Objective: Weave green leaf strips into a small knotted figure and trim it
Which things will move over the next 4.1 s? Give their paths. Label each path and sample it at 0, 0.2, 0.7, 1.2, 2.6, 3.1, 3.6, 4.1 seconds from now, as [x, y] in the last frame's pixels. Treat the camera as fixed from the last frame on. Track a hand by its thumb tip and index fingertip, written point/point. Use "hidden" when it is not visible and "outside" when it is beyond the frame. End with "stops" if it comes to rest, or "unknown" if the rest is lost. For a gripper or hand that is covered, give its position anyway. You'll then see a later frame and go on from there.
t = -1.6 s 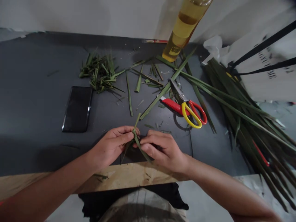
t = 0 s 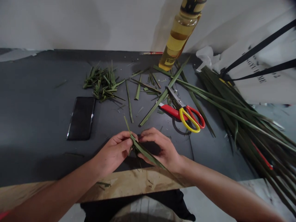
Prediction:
woven green leaf figure: [135, 141] [135, 142] [138, 143] [139, 141] [140, 141] [140, 142] [138, 147] [140, 147]
left hand: [134, 140]/[134, 140] [135, 142]/[135, 142] [138, 143]/[137, 141] [140, 140]/[135, 139] [141, 143]/[136, 143] [140, 145]/[135, 141] [139, 149]/[137, 148] [144, 149]/[140, 150]
right hand: [137, 154]/[140, 146] [137, 159]/[140, 146] [142, 155]/[140, 146] [144, 150]/[139, 145] [142, 143]/[146, 147] [142, 146]/[143, 146] [139, 149]/[140, 148] [140, 150]/[141, 146]

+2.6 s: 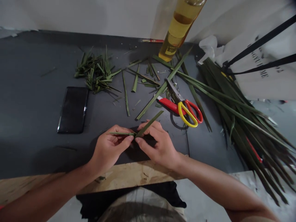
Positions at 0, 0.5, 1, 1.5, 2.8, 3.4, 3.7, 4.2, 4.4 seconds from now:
woven green leaf figure: [136, 135] [135, 136] [134, 141] [136, 141] [141, 133] [138, 135] [137, 132] stops
left hand: [136, 137]/[132, 137] [136, 140]/[130, 135] [134, 144]/[133, 142] [139, 144]/[136, 144] [119, 127]/[117, 118] [135, 134]/[131, 133] [135, 136]/[134, 136] [133, 133]/[129, 126] [134, 133]/[132, 128]
right hand: [138, 138]/[142, 141] [137, 140]/[139, 140] [134, 144]/[136, 142] [136, 144]/[136, 141] [140, 136]/[143, 139] [138, 139]/[142, 141] stops

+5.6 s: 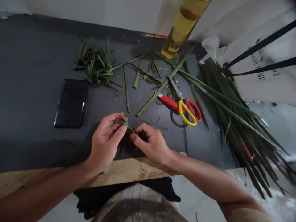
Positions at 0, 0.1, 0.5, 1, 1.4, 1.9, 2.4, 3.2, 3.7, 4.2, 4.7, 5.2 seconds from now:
woven green leaf figure: [131, 129] [132, 128] [134, 130] [136, 130] [139, 128] [137, 131] [132, 125] [118, 114] [115, 111] [114, 111] [116, 113] [138, 135]
left hand: [127, 126]/[122, 117] [128, 126]/[123, 114] [137, 134]/[137, 133] [134, 133]/[132, 132] [134, 131]/[132, 130] [139, 134]/[137, 130] [130, 122]/[129, 122] [118, 108]/[114, 109] [115, 106]/[111, 107] [113, 107]/[110, 107] [117, 109]/[113, 110] [142, 139]/[134, 131]
right hand: [131, 135]/[136, 138] [130, 134]/[136, 138] [132, 136]/[138, 138] [135, 132]/[138, 134] [140, 130]/[142, 133] [136, 133]/[138, 135] [145, 125]/[142, 116] [149, 124]/[145, 127] [153, 127]/[143, 124] [156, 130]/[143, 122] [157, 137]/[146, 133] [143, 133]/[134, 131]

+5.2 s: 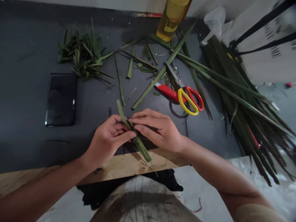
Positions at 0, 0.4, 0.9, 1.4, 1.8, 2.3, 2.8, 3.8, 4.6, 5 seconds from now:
woven green leaf figure: [132, 129] [134, 133] [131, 127] [133, 123] [132, 124] [131, 124] [131, 126] [133, 124] [130, 120] [129, 122]
left hand: [137, 133]/[129, 125] [138, 137]/[128, 122] [131, 128]/[121, 123] [132, 128]/[128, 125] [131, 129]/[130, 129] [131, 126]/[126, 127] [131, 128]/[124, 125] [113, 114]/[118, 113] [128, 125]/[129, 123] [130, 126]/[127, 124]
right hand: [136, 127]/[127, 125] [132, 127]/[132, 130] [131, 134]/[132, 124] [135, 126]/[133, 119] [135, 128]/[132, 120] [132, 130]/[130, 118] [130, 130]/[130, 123] [131, 126]/[134, 125] [133, 123]/[133, 124] [132, 124]/[131, 125]

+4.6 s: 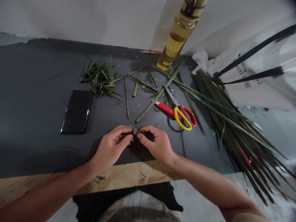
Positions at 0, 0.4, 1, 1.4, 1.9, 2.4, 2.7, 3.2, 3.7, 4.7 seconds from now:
left hand: [134, 136]/[134, 134] [135, 137]/[132, 135] [128, 132]/[125, 128] [127, 132]/[126, 128] [125, 132]/[126, 129] [128, 136]/[132, 132] [131, 137]/[128, 129] [131, 134]/[127, 128] [128, 131]/[126, 127] [132, 136]/[130, 134]
right hand: [137, 135]/[137, 135] [137, 135]/[135, 136] [136, 135]/[135, 137] [135, 137]/[135, 138] [136, 138]/[135, 139] [138, 140]/[139, 141] [139, 138]/[140, 139] [138, 136]/[137, 137] [141, 135]/[140, 136] [137, 136]/[136, 138]

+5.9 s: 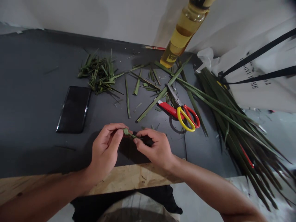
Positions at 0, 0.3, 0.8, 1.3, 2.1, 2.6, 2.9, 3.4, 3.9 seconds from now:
woven green leaf figure: [129, 134] [132, 133] [136, 133] [136, 135] [141, 128] [140, 128] [141, 128] [138, 132] [140, 130]
left hand: [121, 129]/[124, 129] [124, 131]/[134, 135] [129, 136]/[135, 134] [129, 134]/[133, 135] [132, 138]/[134, 134] [134, 140]/[139, 136] [134, 140]/[137, 138] [135, 139]/[135, 145] [136, 140]/[135, 147]
right hand: [136, 139]/[134, 140] [136, 139]/[136, 140] [137, 137]/[137, 137] [134, 142]/[136, 137] [140, 130]/[142, 128] [140, 130]/[139, 126] [141, 129]/[141, 126] [138, 133]/[138, 132] [141, 129]/[142, 130]

